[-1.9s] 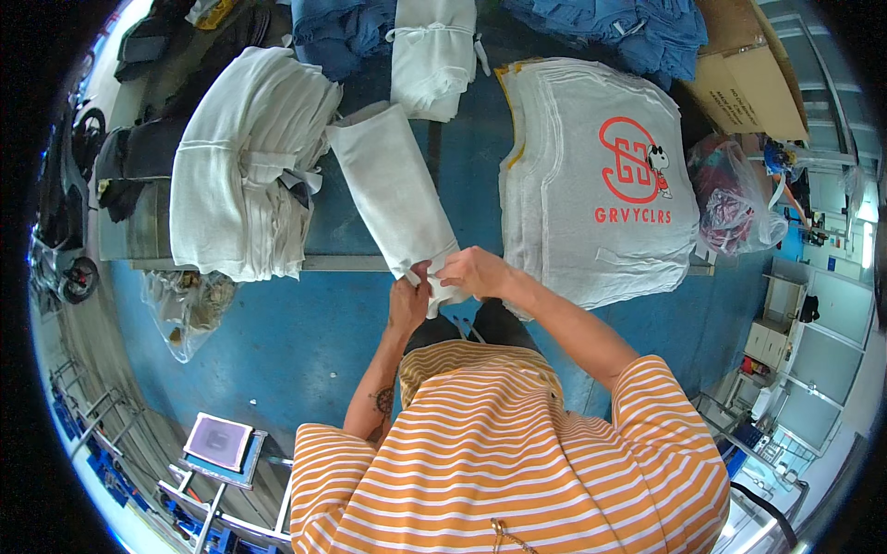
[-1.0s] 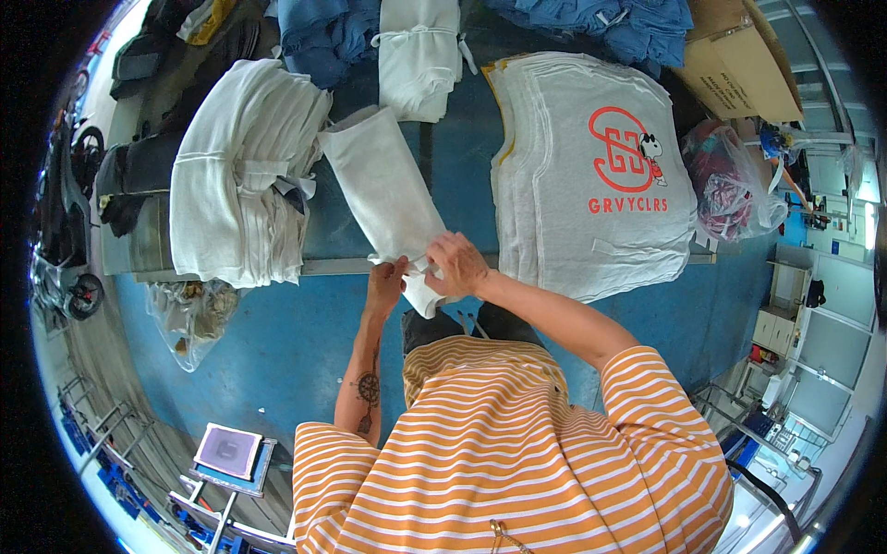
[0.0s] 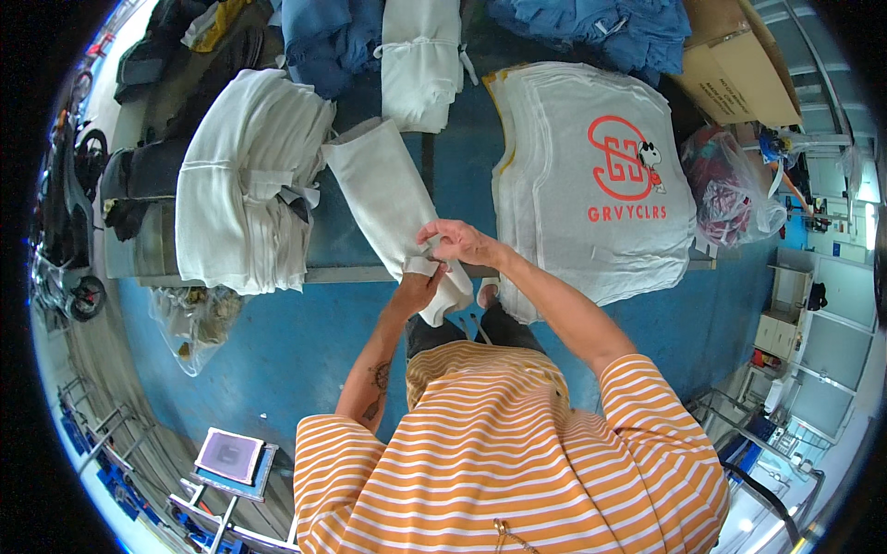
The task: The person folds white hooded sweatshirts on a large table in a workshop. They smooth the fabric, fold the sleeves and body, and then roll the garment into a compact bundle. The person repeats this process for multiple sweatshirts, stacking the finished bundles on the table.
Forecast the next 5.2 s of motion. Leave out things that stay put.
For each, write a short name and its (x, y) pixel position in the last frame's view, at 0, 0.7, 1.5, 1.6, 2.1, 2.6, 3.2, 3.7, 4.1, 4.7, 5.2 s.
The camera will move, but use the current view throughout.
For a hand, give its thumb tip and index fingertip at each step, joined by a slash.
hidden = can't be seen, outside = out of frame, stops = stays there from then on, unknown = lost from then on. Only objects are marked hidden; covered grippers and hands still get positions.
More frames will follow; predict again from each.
folded white sweatshirt bundle: (394, 212) (394, 212) (391, 213) (396, 217) (392, 170) (434, 22) stops
white fabric tie strip: (425, 260) (429, 260) (421, 270) (420, 272) (389, 183) hidden hidden hidden hidden hidden hidden
white fabric tie strip with paper tag: hidden hidden hidden hidden hidden hidden (655, 235) (658, 229) (674, 238) (678, 255) (672, 265)
left hand: (444, 269)/(443, 264) (415, 278)/(426, 264) (387, 258)/(374, 249) (394, 245)/(389, 242) (345, 124)/(366, 117) outside (613, 256)/(617, 247) (601, 257)/(602, 252) (604, 256)/(606, 250) (685, 248)/(686, 247) (677, 244)/(675, 249)
right hand: (436, 251)/(426, 245) (436, 261)/(430, 254) (437, 273)/(451, 254) (439, 280)/(449, 268) (495, 328)/(487, 246) (617, 364)/(623, 344) (680, 237)/(678, 240) (673, 236)/(669, 236) (693, 245)/(697, 243) (702, 258)/(696, 254) (700, 257)/(695, 261)

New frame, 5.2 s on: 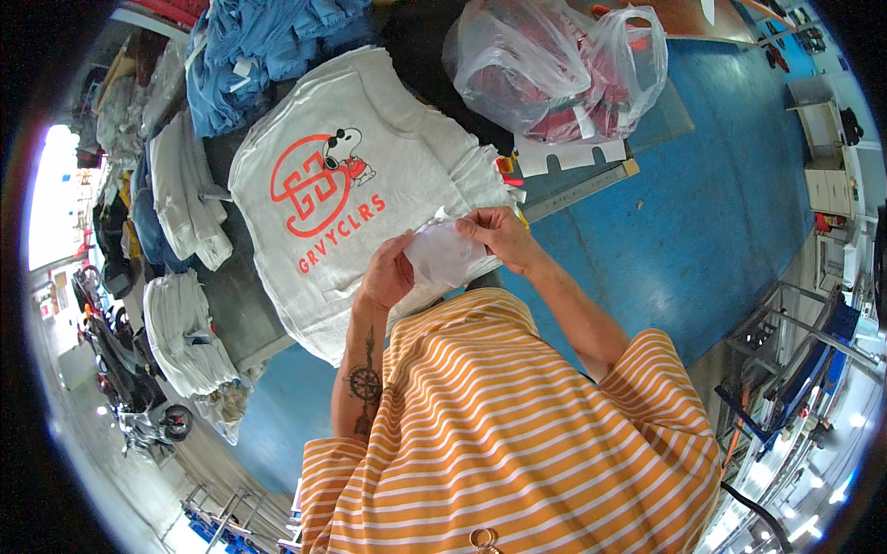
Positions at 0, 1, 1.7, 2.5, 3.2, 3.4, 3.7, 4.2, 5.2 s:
white sweatshirt panels with red Snoopy print: (353, 208) (353, 208) (353, 208) (359, 208) (345, 197) (351, 193) (354, 202) (346, 206) (321, 204)
white fabric tie strip with paper tag: (441, 252) (275, 309) (268, 298) (252, 303) (252, 303) (252, 303) (252, 303) (252, 303) (233, 314)
left hand: (405, 233)/(427, 232) (241, 329)/(244, 304) (230, 315)/(229, 316) (327, 354)/(323, 347) (297, 281)/(274, 269) (347, 292)/(323, 262) (326, 316)/(305, 280) (310, 326)/(295, 307) (210, 329)/(224, 329)
right hand: (458, 225)/(460, 233) (464, 233)/(485, 213) (478, 245)/(483, 231) (493, 246)/(493, 228) (403, 204)/(409, 168) (406, 245)/(385, 204) (424, 241)/(408, 181) (349, 294)/(324, 248) (312, 292)/(276, 276)

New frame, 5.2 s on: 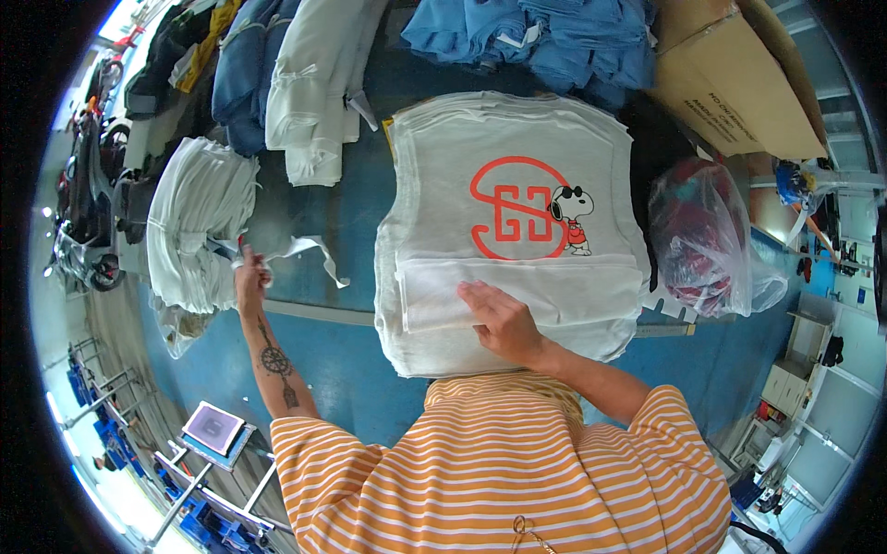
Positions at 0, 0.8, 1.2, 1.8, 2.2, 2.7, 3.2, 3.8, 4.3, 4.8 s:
white sweatshirt panels with red Snoopy print: (516, 233) (508, 229) (526, 227) (527, 232) (522, 246) (533, 292) (523, 307) (518, 321) (467, 333) (352, 247)
white fabric tie strip with paper tag: (294, 248) (295, 259) (295, 259) (295, 259) (295, 259) (295, 259) (295, 259) (295, 259) (289, 269) (319, 237)
left hand: (252, 247)/(269, 256) (436, 126)/(432, 120) (441, 129)/(441, 121) (420, 179)/(424, 169) (454, 201)/(459, 174) (430, 316)/(447, 300) (474, 301)/(465, 260) (412, 292)/(413, 288) (347, 277)/(347, 272) (267, 279)/(272, 276)
right hand: (482, 322)/(464, 289) (501, 255)/(498, 218) (566, 151)/(553, 123) (608, 191)/(608, 181) (586, 194)/(582, 171) (623, 297)/(613, 284) (550, 341)/(537, 334) (562, 344)/(550, 324) (527, 366)/(527, 314) (381, 300)/(384, 258)

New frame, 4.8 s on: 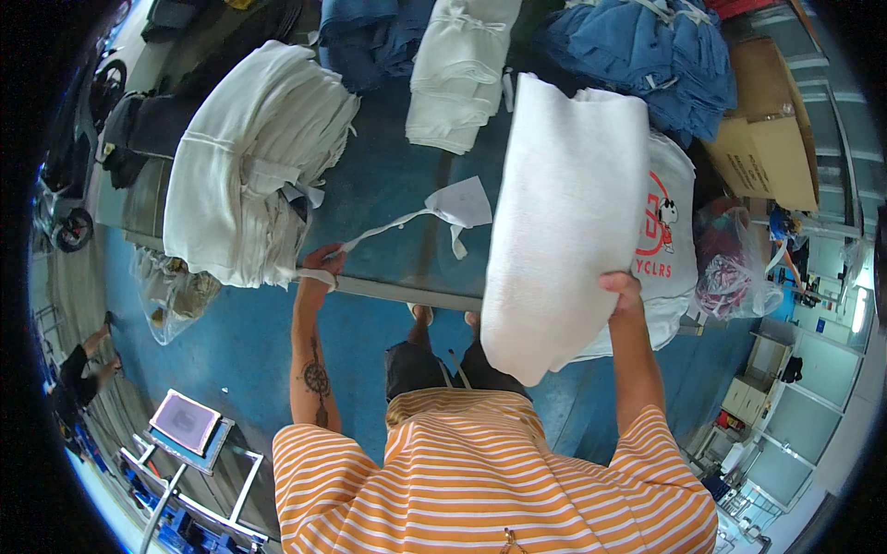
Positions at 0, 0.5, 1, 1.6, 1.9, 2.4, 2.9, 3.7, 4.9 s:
white sweatshirt panels with red Snoopy print: (565, 229) (386, 221) stops
white fabric tie strip with paper tag: (437, 209) (447, 205) (445, 219) (449, 266) (423, 249) (413, 271) (408, 263) (416, 268) (409, 256)
left hand: (343, 251)/(344, 249) (333, 257)/(336, 249) (305, 312)/(310, 303) (307, 295)/(319, 292) (420, 267)/(418, 257) (419, 270)/(426, 276) (401, 276)/(411, 266) (376, 272)/(381, 277) (408, 255)/(404, 255)
right hand: (601, 284)/(581, 245) (439, 215)/(452, 202) (506, 262)/(511, 259) (550, 251)/(556, 259) (392, 284)/(388, 282) (434, 269)/(427, 263) (420, 246)/(411, 243) (469, 251)/(470, 249) (415, 265)/(411, 255)

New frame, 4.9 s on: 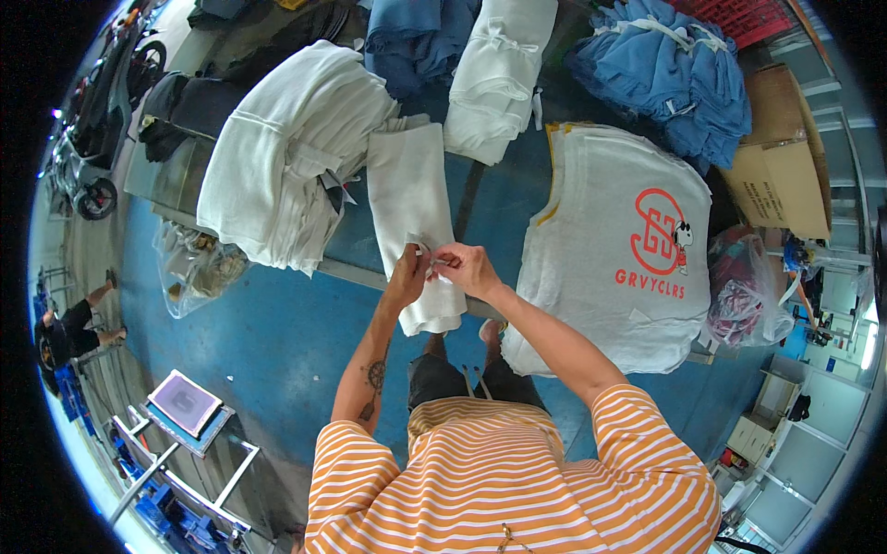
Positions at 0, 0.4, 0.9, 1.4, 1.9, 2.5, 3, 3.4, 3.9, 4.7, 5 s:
white sweatshirt panels with red Snoopy print: (413, 222) (413, 222) (413, 222) (422, 249) (516, 66) (533, 44) stops
white fabric tie strip with paper tag: (431, 258) (428, 261) (440, 267) (446, 264) (653, 25) (551, 62) stops
white tie strip with tag and black swatch: hidden hidden hidden hidden hidden hidden (664, 320) (647, 301) (681, 302) (679, 307) (670, 298)
left hand: (430, 256)/(427, 256) (422, 267)/(418, 263) (415, 274)/(404, 269) (409, 284)/(418, 275) outside/(509, 0) (420, 44)/(421, 50) (526, 305)/(521, 284) (606, 340)/(606, 321) (673, 343)/(679, 331) (690, 332)/(694, 330) (669, 301)/(676, 292)
right hand: (437, 265)/(433, 255) (436, 268)/(438, 268) (456, 257)/(462, 249) (453, 294)/(438, 286) (594, 353)/(599, 284) (551, 446)/(553, 447) (692, 345)/(696, 339) (688, 307)/(687, 298) (715, 309)/(713, 303) (693, 322)/(709, 308) (699, 322)/(701, 319)

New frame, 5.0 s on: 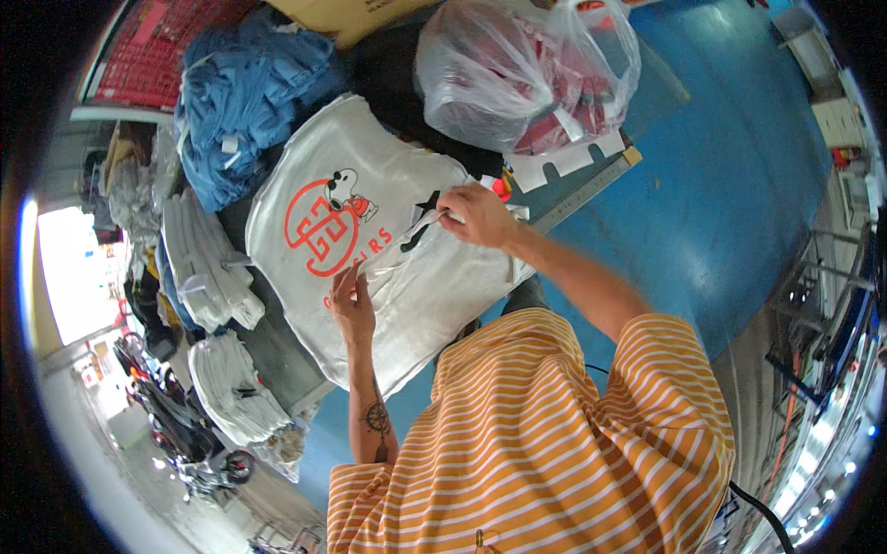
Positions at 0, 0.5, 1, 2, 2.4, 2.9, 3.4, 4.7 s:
white tie strip with tag and black swatch: (413, 233) (417, 272) (423, 272) (433, 287) (423, 292) (420, 288) (418, 281) (418, 281)
left hand: (364, 277)/(361, 262) (402, 306)/(393, 294) (450, 283)/(467, 280) (427, 303)/(434, 299) (403, 298)/(414, 292) (413, 301)/(403, 287) (383, 289)/(369, 274) (447, 230)/(463, 218)
right hand: (443, 226)/(445, 217) (439, 244)/(429, 235) (441, 264)/(447, 257) (444, 283)/(443, 285) (438, 278)/(442, 280) (431, 297)/(435, 291) (475, 213)/(491, 191) (472, 241)/(478, 225)

